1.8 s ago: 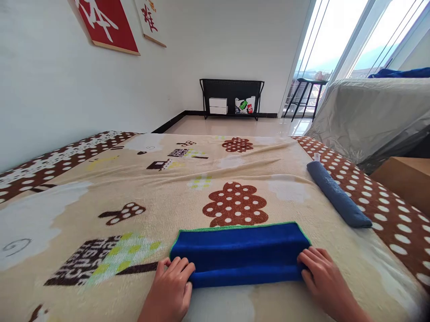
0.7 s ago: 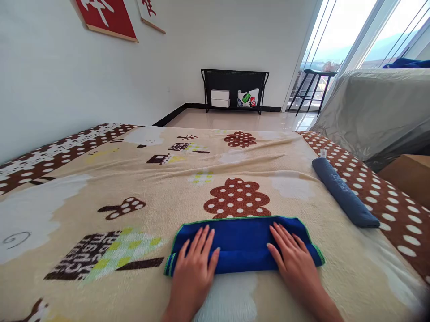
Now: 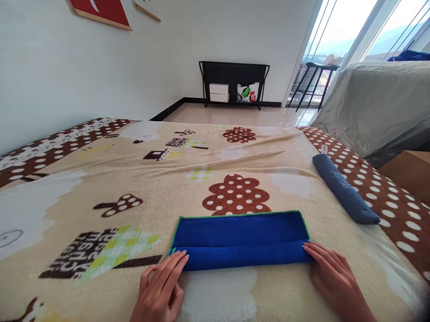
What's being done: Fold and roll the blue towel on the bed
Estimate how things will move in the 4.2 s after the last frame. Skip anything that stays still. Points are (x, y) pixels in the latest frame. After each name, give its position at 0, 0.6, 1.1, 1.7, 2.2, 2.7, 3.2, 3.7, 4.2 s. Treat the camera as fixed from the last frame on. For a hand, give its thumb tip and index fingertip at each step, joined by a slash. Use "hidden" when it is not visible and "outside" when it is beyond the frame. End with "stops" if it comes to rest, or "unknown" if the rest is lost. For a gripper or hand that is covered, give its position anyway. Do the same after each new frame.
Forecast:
blue towel with green trim: (241, 241) (241, 232) (241, 227) (238, 218) (239, 208) (238, 208) (238, 209) (240, 210) (298, 201)
left hand: (174, 279)/(189, 257) (183, 241)/(193, 230) (211, 245)/(217, 222) (188, 223)/(195, 215) (235, 218)/(239, 202) (225, 218)/(227, 199) (196, 219)/(198, 203) (191, 217)/(197, 206) (246, 260)/(249, 247)
right hand: (317, 268)/(306, 250) (302, 237)/(291, 222) (277, 243)/(269, 223) (288, 218)/(275, 203) (243, 219)/(239, 202) (257, 215)/(253, 198) (280, 213)/(278, 197) (287, 211)/(281, 201) unknown

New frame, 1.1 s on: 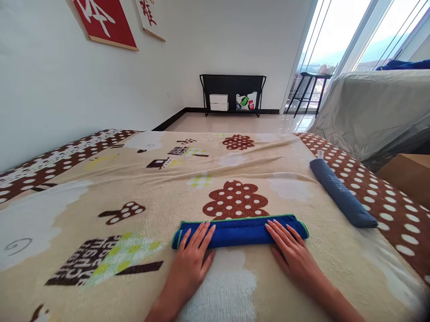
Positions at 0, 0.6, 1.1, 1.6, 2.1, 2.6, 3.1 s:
blue towel with green trim: (240, 232) (237, 223) (237, 213) (237, 214) (237, 214) (238, 215) (286, 203)
left hand: (211, 250)/(217, 227) (188, 229)/(196, 221) (234, 223)/(238, 207) (224, 223)/(226, 205) (197, 225)/(198, 209) (191, 223)/(197, 213) (245, 265)/(247, 252)
right hand: (276, 248)/(267, 227) (285, 222)/(272, 208) (242, 224)/(238, 207) (255, 220)/(251, 203) (278, 218)/(276, 202) (285, 215)/(279, 205) unknown

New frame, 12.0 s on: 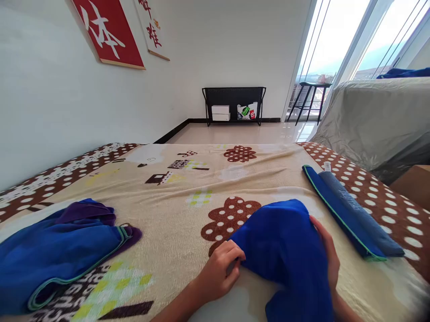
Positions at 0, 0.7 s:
plain bright blue towel: (288, 252) (265, 261)
left hand: (236, 262)/(244, 261) (232, 245)/(238, 231)
right hand: (303, 246)/(304, 221) (260, 276)/(246, 266)

